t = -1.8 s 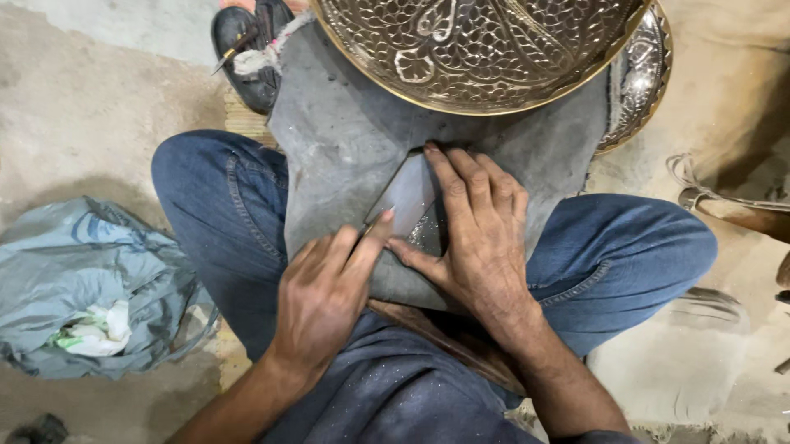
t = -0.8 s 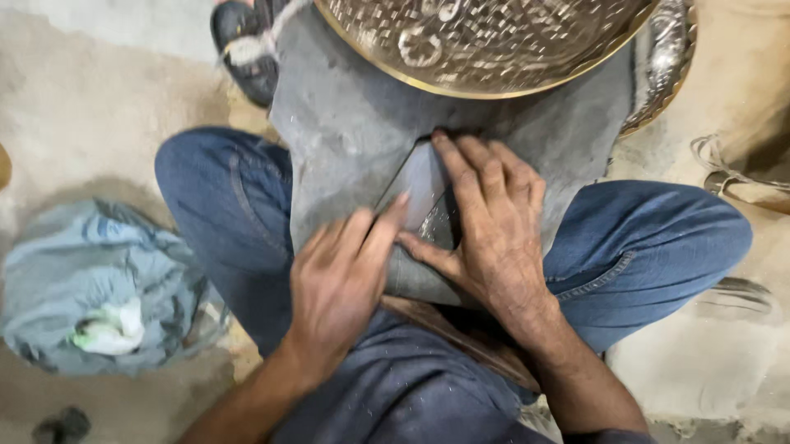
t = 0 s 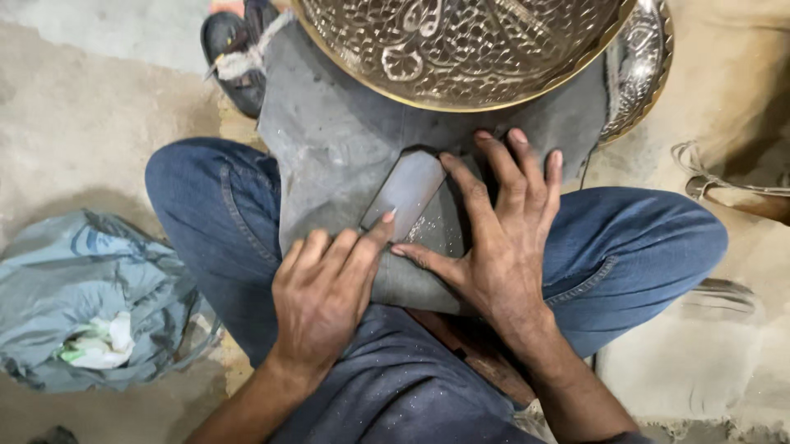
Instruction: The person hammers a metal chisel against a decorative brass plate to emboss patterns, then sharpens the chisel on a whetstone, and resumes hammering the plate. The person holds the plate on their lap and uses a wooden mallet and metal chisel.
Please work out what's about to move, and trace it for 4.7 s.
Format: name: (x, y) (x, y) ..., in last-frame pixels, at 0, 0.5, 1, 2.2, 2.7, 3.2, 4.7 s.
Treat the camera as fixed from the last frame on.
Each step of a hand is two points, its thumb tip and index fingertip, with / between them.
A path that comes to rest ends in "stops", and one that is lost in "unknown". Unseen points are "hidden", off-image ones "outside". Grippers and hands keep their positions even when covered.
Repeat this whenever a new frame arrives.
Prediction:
small metal chisel: (393, 212) (409, 193) (414, 190) hidden hidden hidden hidden

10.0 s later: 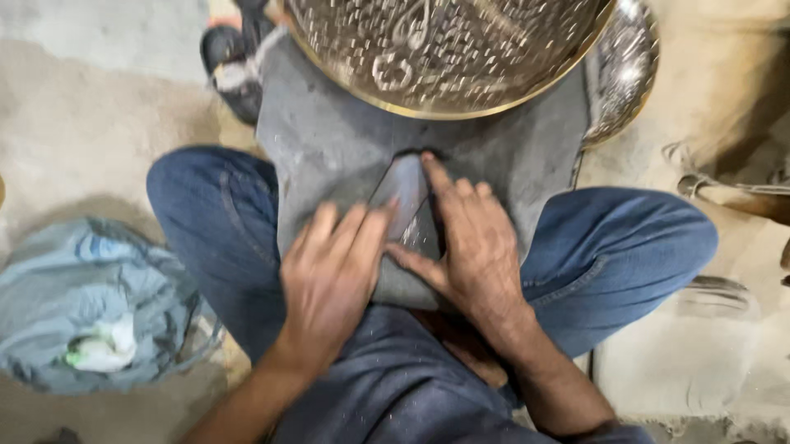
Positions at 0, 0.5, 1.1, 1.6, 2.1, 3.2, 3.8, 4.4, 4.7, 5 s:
small metal chisel: hidden hidden hidden hidden hidden (400, 218) (387, 226) (377, 226) (372, 227) (374, 215)
left hand: (380, 231)/(388, 199) (377, 225)/(380, 199) (375, 229)/(378, 193) (376, 232)/(381, 201) (374, 236)/(381, 205) (391, 235)/(400, 229) (389, 240)/(391, 217) (387, 236)/(384, 213) (385, 237)/(382, 214) (373, 221)/(377, 199)
right hand: (389, 245)/(435, 152) (382, 246)/(435, 154) (381, 243)/(434, 147) (384, 246)/(434, 151) (382, 247)/(432, 157) (411, 228)/(404, 210) (412, 224)/(404, 209) (409, 222)/(400, 205) (409, 223)/(400, 206) (412, 221)/(410, 190)

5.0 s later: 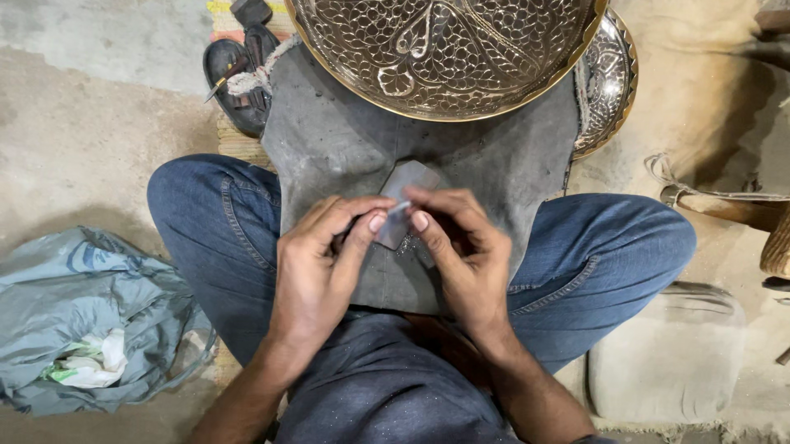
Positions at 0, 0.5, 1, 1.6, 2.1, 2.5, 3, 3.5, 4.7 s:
left hand: (379, 222)/(383, 200) (379, 233)/(386, 195) (380, 241)/(384, 202) (384, 229)/(387, 201) (383, 231)/(387, 204) (387, 237)/(393, 204) (382, 234)/(389, 201) (379, 224)/(389, 188) (379, 226)/(386, 196)
right hand: (417, 221)/(415, 192) (396, 236)/(437, 159) (389, 253)/(434, 158) stops

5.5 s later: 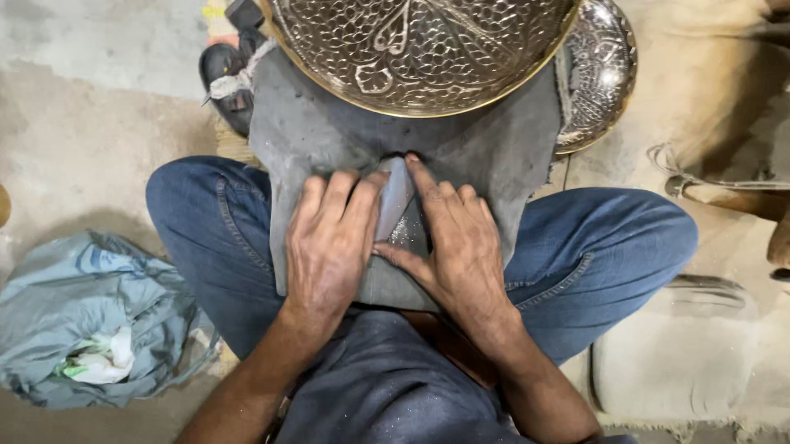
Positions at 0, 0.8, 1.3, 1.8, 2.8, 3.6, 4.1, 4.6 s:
left hand: (368, 212)/(375, 185) (355, 221)/(356, 197) (362, 219)/(366, 194) (354, 212)/(357, 187) (365, 215)/(370, 183) (355, 230)/(361, 194) (368, 218)/(373, 195) (361, 224)/(362, 200)

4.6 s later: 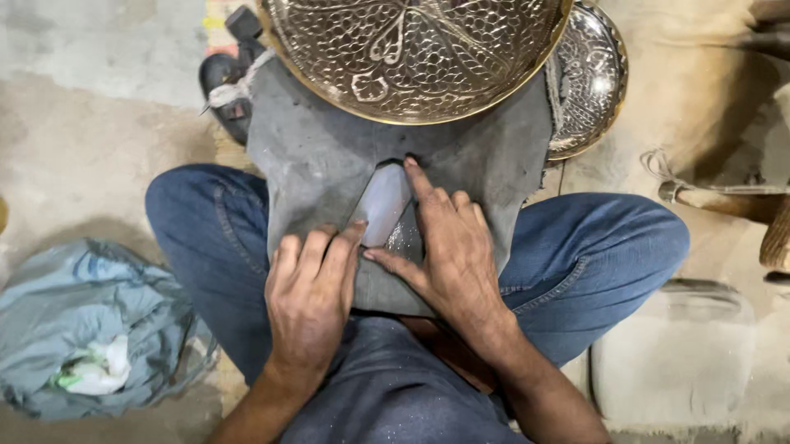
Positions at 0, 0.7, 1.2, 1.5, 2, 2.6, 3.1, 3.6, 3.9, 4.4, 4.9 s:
left hand: (359, 231)/(360, 207) (360, 228)/(363, 206) (359, 223)/(362, 194) (361, 223)/(366, 195) (361, 224)/(364, 197) (356, 234)/(357, 208) (360, 237)/(364, 213) (365, 223)/(370, 200) (360, 230)/(363, 203) (364, 218)/(368, 193) (365, 219)/(368, 189)

